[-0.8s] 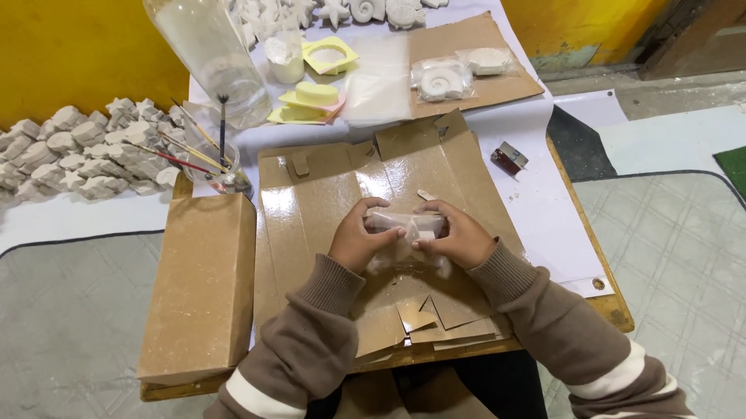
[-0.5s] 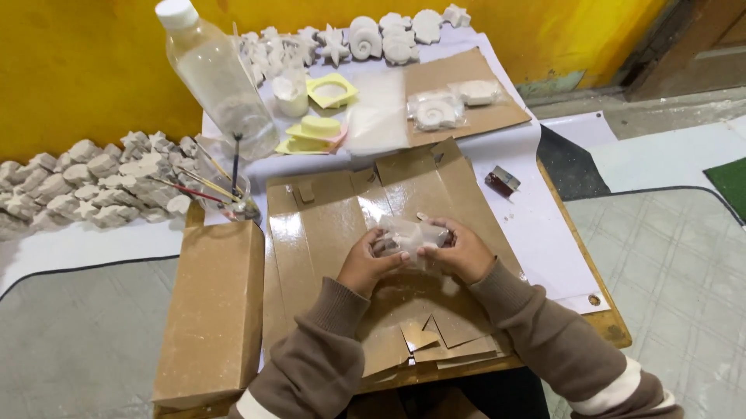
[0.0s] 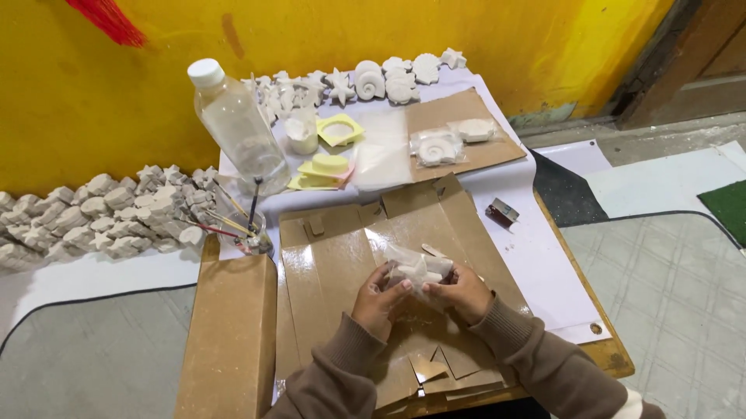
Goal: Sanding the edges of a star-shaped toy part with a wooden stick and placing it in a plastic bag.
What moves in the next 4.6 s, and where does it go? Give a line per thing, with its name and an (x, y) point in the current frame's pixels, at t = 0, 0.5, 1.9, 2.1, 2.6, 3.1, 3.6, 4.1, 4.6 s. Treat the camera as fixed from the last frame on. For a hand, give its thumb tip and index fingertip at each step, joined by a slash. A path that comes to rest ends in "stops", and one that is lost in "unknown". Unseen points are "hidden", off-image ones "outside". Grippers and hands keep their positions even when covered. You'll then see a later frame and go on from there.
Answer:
white star piece in clear plastic bag: (418, 272) (487, 146) stops
flat wooden stick: (435, 253) (435, 253) (510, 244) (530, 253) stops
glossy flattened cardboard box: (399, 305) (399, 305) (406, 292) (405, 293) (419, 297) (493, 226) (627, 180) (644, 180) (619, 184)
left hand: (415, 283)/(399, 261) (378, 269)/(380, 254) (346, 310)/(325, 292) (339, 322)/(320, 307) (310, 344)/(282, 311) (410, 294)/(397, 252) (524, 276)/(525, 234) (525, 278)/(523, 233) (515, 292)/(511, 239)
right hand: (415, 291)/(421, 270) (496, 140)/(496, 147) (499, 258)/(502, 247) (499, 270)/(502, 254) (528, 289)/(523, 263) (599, 251)/(603, 220) (623, 276)/(650, 263) (636, 282)/(666, 263) (621, 290)/(635, 277)

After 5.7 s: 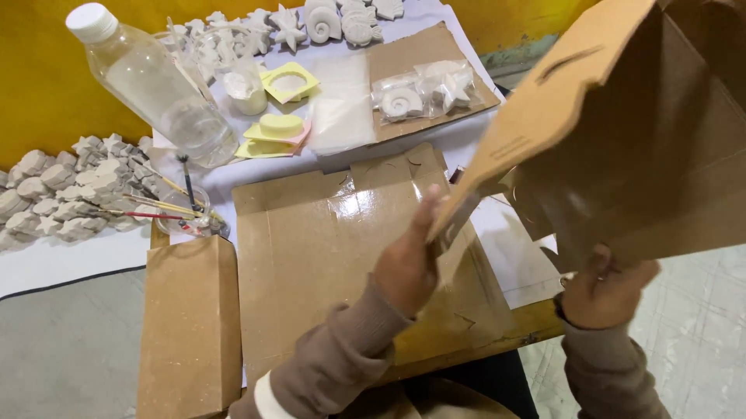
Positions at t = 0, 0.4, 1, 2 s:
glossy flattened cardboard box: (612, 134) (430, 227) (370, 277) (367, 288)
left hand: (444, 229)/(433, 192) (307, 292)/(299, 254) (300, 404)/(282, 358) (318, 408)/(294, 361)
right hand: (602, 255)/(623, 250) (582, 248)/(579, 214) (494, 269)/(492, 243) (521, 345)/(491, 333)

